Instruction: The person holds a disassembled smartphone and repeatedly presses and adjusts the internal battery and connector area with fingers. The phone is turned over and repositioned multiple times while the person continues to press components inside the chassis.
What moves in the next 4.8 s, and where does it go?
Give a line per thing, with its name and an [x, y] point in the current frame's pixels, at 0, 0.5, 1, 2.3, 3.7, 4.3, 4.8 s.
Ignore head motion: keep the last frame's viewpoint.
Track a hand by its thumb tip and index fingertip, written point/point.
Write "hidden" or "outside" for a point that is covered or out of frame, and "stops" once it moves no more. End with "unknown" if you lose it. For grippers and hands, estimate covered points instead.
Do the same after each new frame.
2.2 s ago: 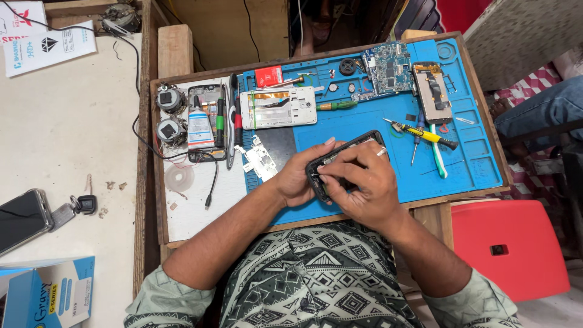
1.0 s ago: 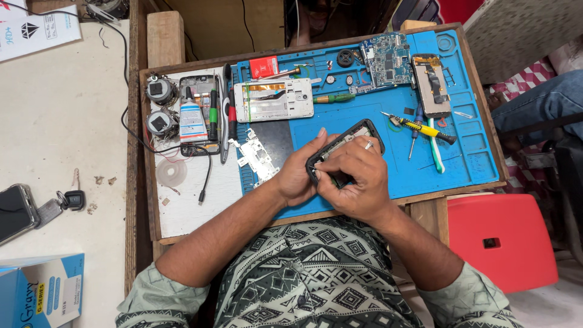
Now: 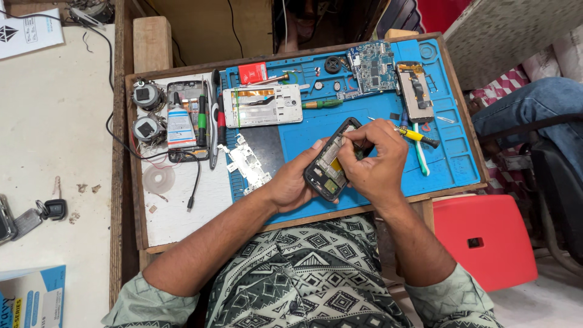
black disassembled smartphone chassis: [335, 159] [341, 162] [342, 170] [336, 163] [316, 138] [326, 146] [331, 158]
left hand: [316, 140]/[346, 138] [322, 141]/[357, 148] [325, 145]/[357, 140] [317, 138]/[352, 134] [258, 122]/[326, 117] [298, 130]/[340, 130] [288, 129]/[346, 138]
right hand: [346, 140]/[349, 140] [364, 129]/[367, 127] [366, 138]/[370, 133] [366, 129]/[368, 125] [355, 165]/[344, 151] [364, 138]/[367, 129] [309, 188]/[308, 182]

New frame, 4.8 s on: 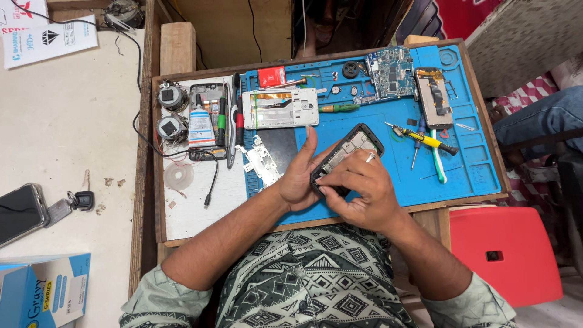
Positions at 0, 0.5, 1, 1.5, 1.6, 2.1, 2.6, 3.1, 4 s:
left hand: [306, 130]/[362, 140] [312, 131]/[364, 145] [310, 130]/[364, 145] [311, 130]/[363, 146] [308, 131]/[363, 146] [299, 130]/[363, 144] [294, 131]/[363, 146] stops

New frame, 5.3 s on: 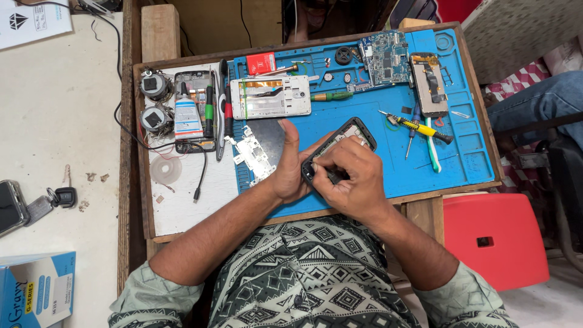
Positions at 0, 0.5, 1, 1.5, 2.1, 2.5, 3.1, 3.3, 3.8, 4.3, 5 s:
black disassembled smartphone chassis: [339, 153] [335, 157] [336, 160] [335, 152] [334, 145] [329, 152] [330, 152] [334, 154] [337, 156] [337, 153] [317, 157]
yellow and black screwdriver: [419, 128] [419, 128] [419, 128] [409, 127] [400, 126] [410, 133] [406, 135] [410, 134] [419, 131] stops
left hand: [281, 125]/[353, 134] [283, 126]/[352, 129] [284, 130]/[358, 133] [272, 122]/[354, 126] [290, 120]/[347, 115] [284, 122]/[344, 119] [287, 122]/[346, 118] [288, 125]/[346, 118] [281, 129]/[348, 122] [283, 125]/[354, 121] [279, 113]/[336, 126]
right hand: [317, 168]/[321, 163] [340, 146]/[344, 144] [359, 125]/[363, 124] [392, 114]/[396, 112] [420, 115]/[415, 106] [451, 104]/[450, 104] [423, 111]/[419, 104] [402, 116]/[402, 102] [377, 117]/[376, 111] [397, 111]/[395, 112] [357, 159]/[344, 147]

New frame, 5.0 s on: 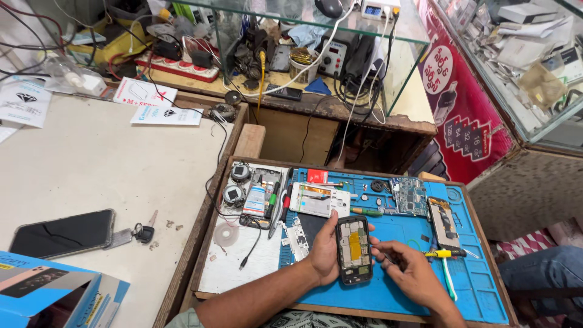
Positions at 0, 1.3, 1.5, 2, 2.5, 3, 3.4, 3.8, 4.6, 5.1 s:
black disassembled smartphone chassis: [354, 250] [353, 252] [352, 252] [352, 253] [350, 251] [353, 254] [356, 257] [359, 261] stops
left hand: [331, 209]/[372, 228] [340, 218]/[367, 227] [337, 213]/[367, 229] [329, 208]/[365, 229] [323, 207]/[363, 227] [338, 221]/[362, 225] [341, 223]/[363, 225] [342, 228]/[360, 227] [346, 223]/[361, 232] [354, 225]/[362, 235]
right hand: [385, 264]/[375, 250] [386, 252]/[380, 239] [383, 254]/[376, 241] [384, 257]/[376, 244] [383, 258]/[374, 245] [384, 259]/[377, 250] [382, 258]/[379, 251] [384, 255]/[381, 249] stops

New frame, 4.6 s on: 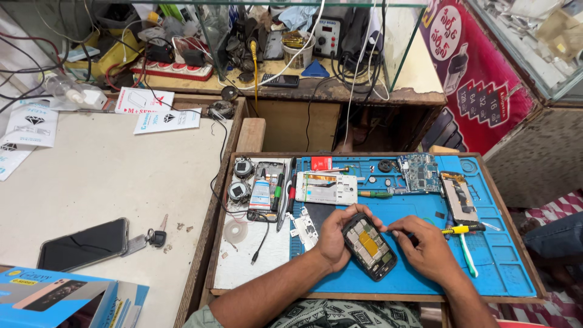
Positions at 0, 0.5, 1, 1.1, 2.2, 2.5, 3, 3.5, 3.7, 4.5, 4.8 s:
black disassembled smartphone chassis: [369, 246] [368, 244] [371, 249] [371, 250] [381, 252] [383, 251] [379, 249] [377, 245] [375, 245] [371, 238] [375, 245]
left hand: [351, 207]/[367, 214] [359, 208]/[369, 218] [369, 214]/[370, 220] [370, 214]/[371, 220] [376, 229]/[373, 224] [374, 271]/[376, 211] [365, 257]/[379, 223] stops
right hand: [396, 235]/[389, 229] [394, 231]/[389, 226] [391, 235]/[389, 230] [391, 236]/[389, 230] [401, 224]/[402, 209] [395, 221]/[395, 211] [381, 228]/[380, 221] [372, 233]/[372, 228] [371, 237]/[371, 233] [369, 238]/[370, 234] [376, 227]/[378, 224]

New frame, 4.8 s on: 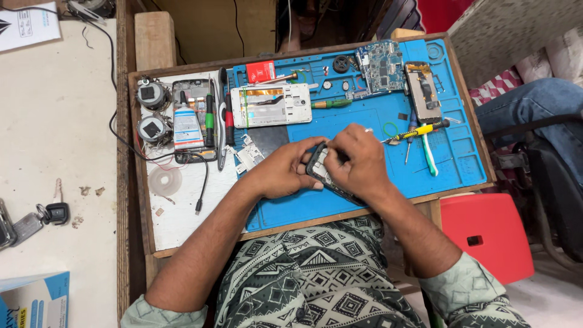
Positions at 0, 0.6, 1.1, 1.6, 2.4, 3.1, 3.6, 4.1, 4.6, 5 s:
black disassembled smartphone chassis: [330, 172] [325, 169] [331, 173] [321, 168] [321, 168] [326, 178] [333, 186] [337, 175] [335, 172] [335, 181]
left hand: [319, 186]/[333, 143] [320, 188]/[335, 144] [320, 188]/[332, 148] [316, 193]/[331, 151] [318, 194]/[329, 148] [315, 192]/[327, 147] [324, 172]/[329, 154] [319, 167]/[323, 146] [316, 157]/[318, 144] [314, 156]/[314, 149]
right hand: [330, 152]/[332, 148] [328, 156]/[329, 151] [330, 162]/[331, 154] [322, 175]/[325, 167] [322, 166]/[326, 162] [325, 157]/[330, 151] [331, 155]/[334, 148] [344, 146]/[345, 138] [337, 149]/[336, 143] [341, 150]/[342, 143]

